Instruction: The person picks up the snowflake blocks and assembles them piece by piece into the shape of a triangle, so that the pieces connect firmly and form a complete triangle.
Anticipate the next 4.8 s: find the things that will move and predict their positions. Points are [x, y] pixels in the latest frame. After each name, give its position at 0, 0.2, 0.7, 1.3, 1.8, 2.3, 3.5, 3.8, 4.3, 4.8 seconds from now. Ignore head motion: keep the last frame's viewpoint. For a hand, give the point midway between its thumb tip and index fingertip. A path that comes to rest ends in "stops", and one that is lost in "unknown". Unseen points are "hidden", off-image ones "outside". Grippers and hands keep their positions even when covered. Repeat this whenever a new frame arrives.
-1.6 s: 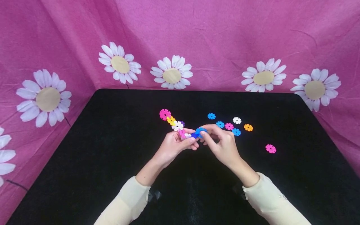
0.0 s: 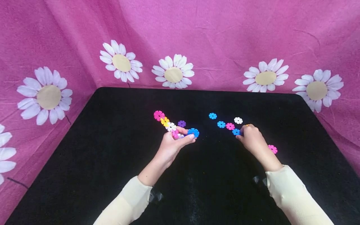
blue snowflake block: [236, 132] [235, 132] [228, 129] [213, 134] [206, 137] [204, 136] [204, 133] [204, 133] [200, 135] [200, 132]
right hand: [238, 135] [236, 134] [228, 131] [213, 134] [208, 135] [204, 135] [202, 134] [204, 129] [202, 132] [226, 118]

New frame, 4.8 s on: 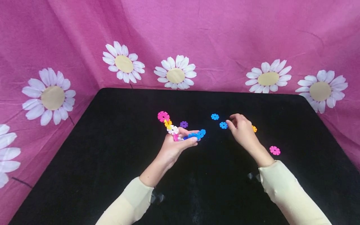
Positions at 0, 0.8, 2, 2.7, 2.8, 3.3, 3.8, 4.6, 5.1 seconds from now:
blue snowflake block: [202, 133] [201, 132] [202, 135] [200, 135] [200, 134] [196, 131] stops
pink snowflake block: [232, 126] [232, 126] [208, 131] [204, 130] [204, 130] [202, 127] stops
blue snowflake block: [223, 125] [223, 125] [223, 125] [223, 125] [223, 125] [223, 125] [223, 125] [221, 126] [215, 123]
left hand: [196, 135] [193, 135] [195, 136] [195, 135] [195, 135] [191, 133] stops
right hand: [228, 119] [232, 127] [209, 128] [205, 129] [205, 129] [212, 120] [223, 117] [222, 125] [216, 123]

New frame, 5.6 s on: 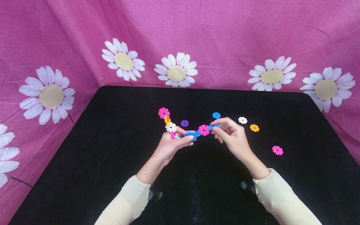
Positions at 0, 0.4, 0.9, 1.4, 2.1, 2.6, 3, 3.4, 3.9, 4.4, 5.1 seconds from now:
multicolored snowflake block assembly: [173, 134] [173, 135] [174, 136] [173, 135] [173, 134] [179, 134] [185, 136] [184, 136] [181, 138] [173, 147] [170, 149]
blue snowflake block: [197, 134] [198, 135] [198, 136] [198, 135] [198, 131] [203, 127] [208, 126] [207, 126] [203, 131] [195, 139] [193, 150]
pink snowflake block: [204, 130] [205, 132] [205, 133] [204, 132] [204, 126] [209, 121] [214, 121] [213, 121] [210, 126] [203, 135] [201, 149]
blue snowflake block: [214, 126] [214, 128] [215, 128] [214, 128] [213, 121] [216, 118] [222, 115] [221, 116] [218, 121] [210, 131] [209, 150]
left hand: [192, 134] [194, 136] [195, 136] [194, 136] [191, 132] [195, 129] [189, 125] [176, 116] [170, 115] [169, 117] [169, 119]
right hand: [213, 127] [212, 129] [212, 130] [211, 130] [210, 127] [199, 136] [203, 134] [202, 134] [198, 137] [195, 146] [196, 149]

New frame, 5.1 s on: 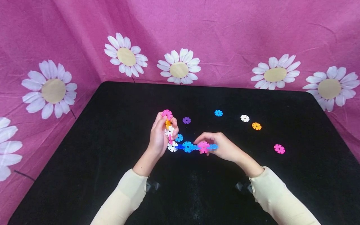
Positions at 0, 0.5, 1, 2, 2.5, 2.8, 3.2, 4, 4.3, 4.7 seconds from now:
multicolored snowflake block assembly: [173, 146] [168, 146] [168, 149] [174, 151] [177, 152] [176, 153] [173, 152] [173, 151] stops
blue snowflake block: [195, 148] [190, 147] [191, 154] [197, 158] [201, 159] [199, 164] [196, 163] [195, 162] [195, 157] [194, 156]
pink snowflake block: [204, 147] [198, 147] [200, 154] [206, 160] [209, 161] [208, 166] [203, 167] [202, 164] [203, 159] [202, 157]
blue snowflake block: [213, 148] [208, 147] [209, 155] [215, 162] [219, 163] [218, 170] [212, 170] [212, 168] [213, 161] [212, 158]
blue snowflake block: [179, 137] [179, 137] [179, 137] [189, 119] [188, 120] [188, 120] [186, 120] [185, 122] stops
left hand: [171, 116] [166, 116] [170, 118] [181, 120] [184, 122] [185, 122] [183, 121] [181, 117] [178, 117] [181, 120]
right hand: [198, 146] [201, 138] [181, 138] [192, 122] [191, 124] [190, 124] [188, 125] [188, 124] [192, 120] [192, 118]

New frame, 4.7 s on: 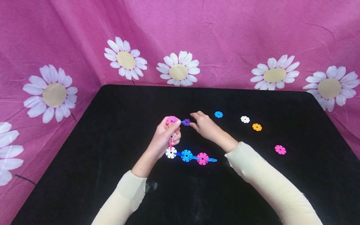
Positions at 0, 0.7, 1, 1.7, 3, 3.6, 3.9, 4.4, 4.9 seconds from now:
multicolored snowflake block assembly: [171, 152] [171, 151] [170, 150] [173, 151] [180, 153] [178, 158] stops
blue snowflake block: [195, 157] [195, 154] [194, 154] [196, 156] [204, 155] [199, 160] stops
pink snowflake block: [202, 159] [203, 154] [202, 154] [204, 156] [212, 155] [206, 159] stops
blue snowflake block: [212, 160] [212, 154] [212, 155] [213, 157] [221, 155] [213, 159] [213, 155] stops
left hand: [181, 122] [178, 120] [178, 120] [181, 121] [186, 122] [188, 125] stops
right hand: [192, 119] [190, 124] [193, 124] [196, 127] [193, 125] [192, 129] [196, 122] [223, 111] [218, 115]

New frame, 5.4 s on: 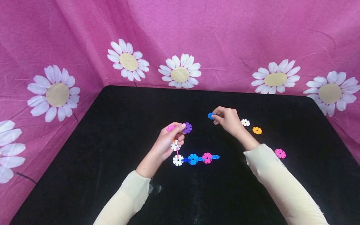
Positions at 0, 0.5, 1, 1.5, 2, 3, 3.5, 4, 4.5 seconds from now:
multicolored snowflake block assembly: [178, 159] [179, 159] [181, 160] [185, 158] [187, 159] [182, 158] stops
blue snowflake block: [200, 159] [201, 159] [203, 161] [206, 153] [208, 153] [205, 155] [204, 155] [206, 155] [205, 158]
pink snowflake block: [207, 158] [208, 158] [210, 160] [212, 151] [214, 152] [212, 152] [211, 153] [213, 154] [211, 157]
blue snowflake block: [215, 157] [216, 157] [219, 159] hidden hidden [220, 150] [220, 152] [221, 152] [220, 155]
blue snowflake block: [212, 116] [202, 124] [198, 128] [196, 128] [195, 129] [193, 120] [193, 121] [194, 121] [196, 122]
right hand: [213, 116] [205, 125] [202, 130] [199, 130] [198, 129] [213, 117] [238, 115] [246, 121] [244, 122]

